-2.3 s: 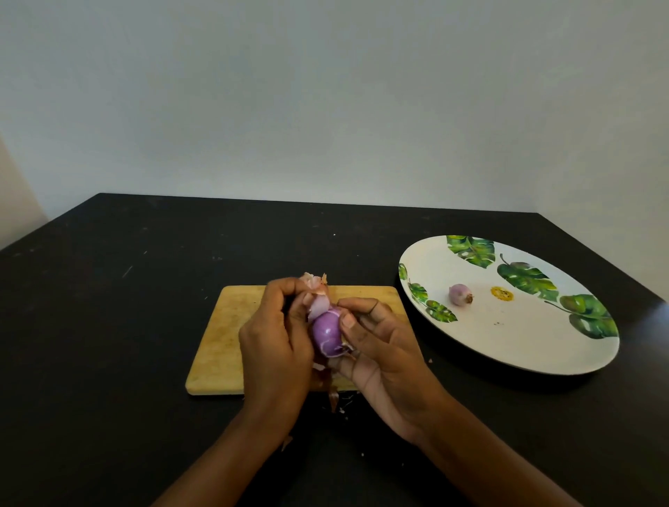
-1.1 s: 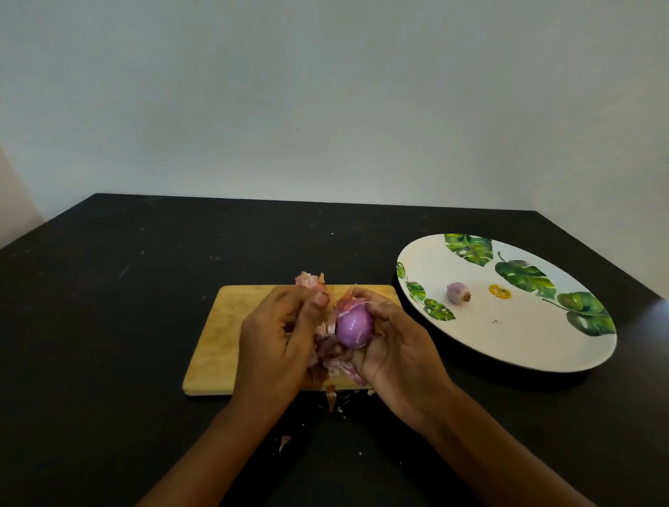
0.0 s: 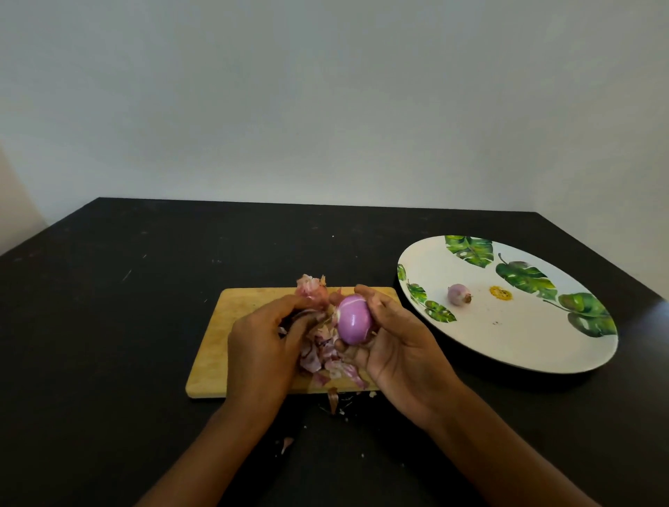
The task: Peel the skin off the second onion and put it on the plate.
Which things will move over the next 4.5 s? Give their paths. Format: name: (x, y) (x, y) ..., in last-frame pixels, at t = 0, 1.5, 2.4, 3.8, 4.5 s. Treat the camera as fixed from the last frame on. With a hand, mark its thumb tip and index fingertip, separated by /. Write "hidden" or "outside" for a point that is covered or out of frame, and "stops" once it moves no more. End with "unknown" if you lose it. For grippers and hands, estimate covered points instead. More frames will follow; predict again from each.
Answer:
large purple onion: (354, 319) (348, 325) (338, 319) (342, 321) (336, 329)
left hand: (315, 311)/(323, 297) (324, 306)/(334, 301) (275, 292)/(289, 299) (331, 304)/(333, 290) (331, 329)/(330, 313)
right hand: (364, 300)/(347, 289) (321, 348)/(336, 298) (324, 348)/(327, 290) (328, 348)/(343, 288) (322, 361)/(337, 297)

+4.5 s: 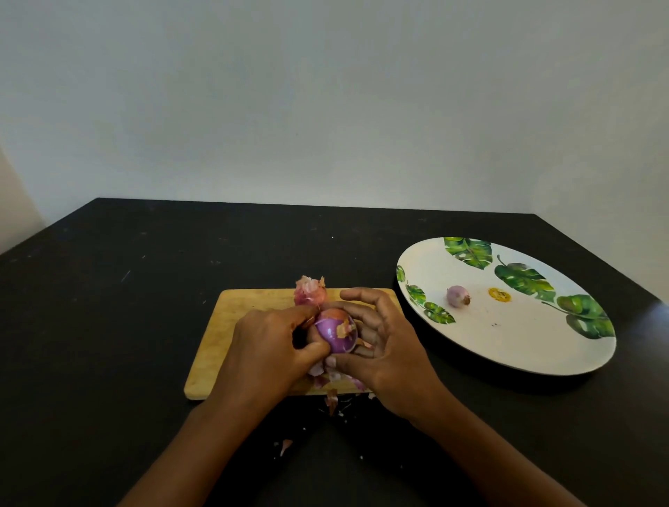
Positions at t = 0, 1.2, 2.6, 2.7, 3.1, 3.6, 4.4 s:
large purple onion: (336, 330) (334, 330) (351, 310) (348, 312) (343, 322) (335, 331) (336, 328)
left hand: (331, 331)/(329, 315) (323, 314)/(322, 321) (312, 289)/(328, 304) (311, 291)/(325, 298) (351, 315)/(343, 290) (337, 318)/(326, 307) (326, 308)/(324, 295)
right hand: (322, 362)/(337, 298) (321, 358)/(338, 300) (348, 318)/(343, 285) (346, 333)/(343, 288) (333, 346)/(339, 300) (331, 349)/(339, 295) (334, 339)/(344, 288)

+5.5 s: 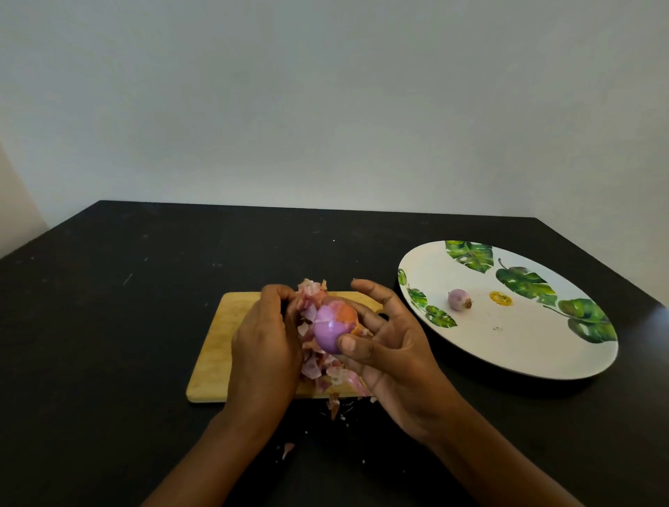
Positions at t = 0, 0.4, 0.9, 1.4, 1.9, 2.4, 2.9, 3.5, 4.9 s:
large purple onion: (336, 325) (333, 338) (349, 321) (348, 327) (340, 331) (353, 330) (353, 330) (351, 325) (350, 342)
left hand: (300, 303)/(307, 301) (274, 293)/(279, 295) (326, 304)/(331, 286) (334, 320)/(335, 288) (323, 323)/(323, 301) (347, 319)/(341, 304) (347, 332)/(345, 311) (338, 322)/(349, 297) (343, 337)/(353, 317)
right hand: (334, 351)/(341, 284) (331, 354)/(335, 295) (357, 318)/(351, 289) (352, 322)/(351, 293) (342, 331)/(349, 297) (343, 340)/(359, 290) (337, 353)/(357, 293) (352, 326)/(360, 285) (351, 328)/(348, 297)

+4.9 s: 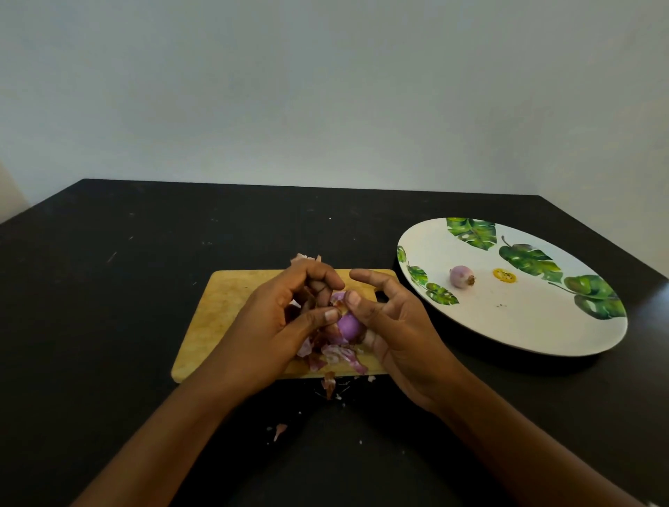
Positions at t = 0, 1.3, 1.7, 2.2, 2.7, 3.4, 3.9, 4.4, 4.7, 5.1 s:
large purple onion: (346, 318) (340, 319) (343, 316) (352, 307) (342, 322) (383, 275) (351, 292) (340, 304) (341, 297) (353, 289)
left hand: (339, 312)/(350, 291) (330, 296)/(343, 291) (332, 288)/(351, 290) (338, 292)/(345, 276) (333, 300)/(325, 298) (249, 249)/(241, 253) (322, 265)/(318, 266) (324, 286)/(323, 296) (305, 274)/(309, 298) (315, 285)/(316, 300)
right hand: (347, 303)/(345, 272) (351, 298)/(343, 275) (350, 288)/(327, 286) (362, 283)/(338, 284) (352, 296)/(333, 288) (402, 262)/(374, 260) (363, 286)/(358, 264) (344, 304)/(343, 268) (358, 288)/(346, 266) (370, 280)/(344, 266)

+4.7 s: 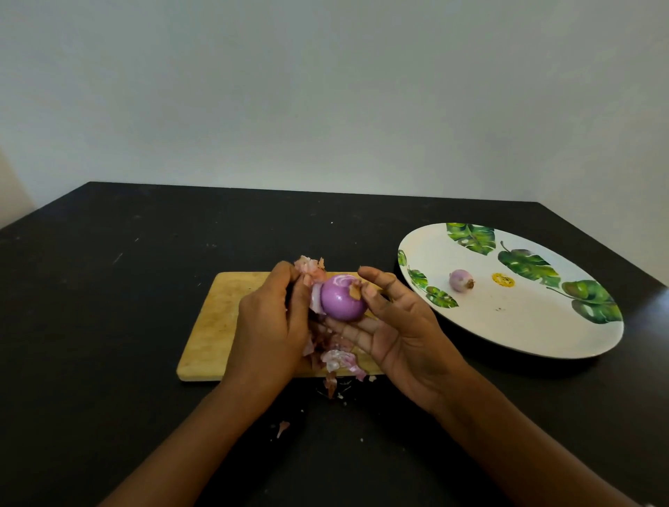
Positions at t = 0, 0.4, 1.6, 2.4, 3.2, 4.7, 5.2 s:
large purple onion: (343, 298) (355, 290) (365, 284) (343, 299) (341, 302) (339, 305) (352, 293)
left hand: (308, 275)/(313, 298) (318, 286)/(319, 300) (323, 293)/(320, 280) (319, 274)/(327, 300) (326, 277)/(343, 286) (319, 276)/(325, 303) (326, 285)/(319, 275)
right hand: (360, 289)/(348, 268) (372, 282)/(346, 267) (381, 270)/(355, 271) (360, 280)/(333, 278) (343, 307)/(343, 269) (332, 307)/(344, 274) (365, 286)/(349, 273)

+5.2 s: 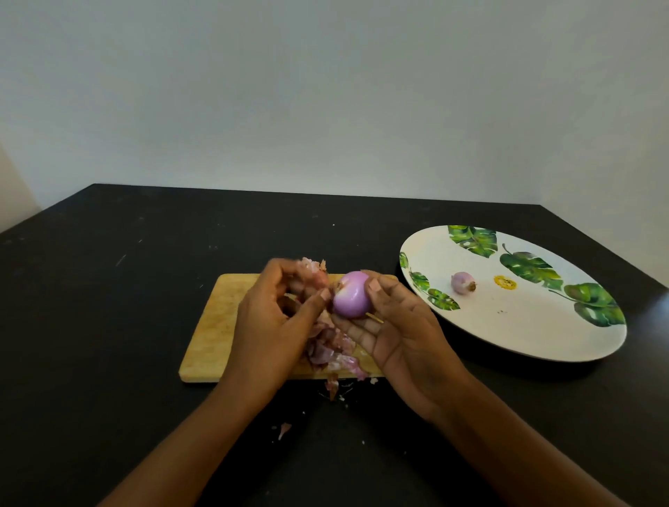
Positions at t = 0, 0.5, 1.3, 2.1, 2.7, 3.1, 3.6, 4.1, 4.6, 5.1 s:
large purple onion: (353, 295) (351, 302) (347, 303) (346, 298) (331, 294) (330, 299) (331, 304) (326, 303) (324, 317) (316, 300)
left hand: (327, 287)/(321, 277) (338, 299)/(333, 257) (311, 277)/(329, 273) (375, 328)/(353, 256) (343, 312)/(349, 264) (349, 312)/(356, 266) (360, 319)/(345, 261) (358, 316)/(326, 279) (364, 307)/(322, 312) (348, 304)/(315, 256)
right hand: (367, 288)/(350, 275) (362, 290)/(343, 283) (352, 300)/(349, 277) (358, 290)/(350, 284) (344, 308)/(362, 261) (340, 313)/(363, 256) (345, 308)/(367, 283) (342, 300)/(364, 295) (347, 321)/(351, 303) (344, 301)/(344, 272)

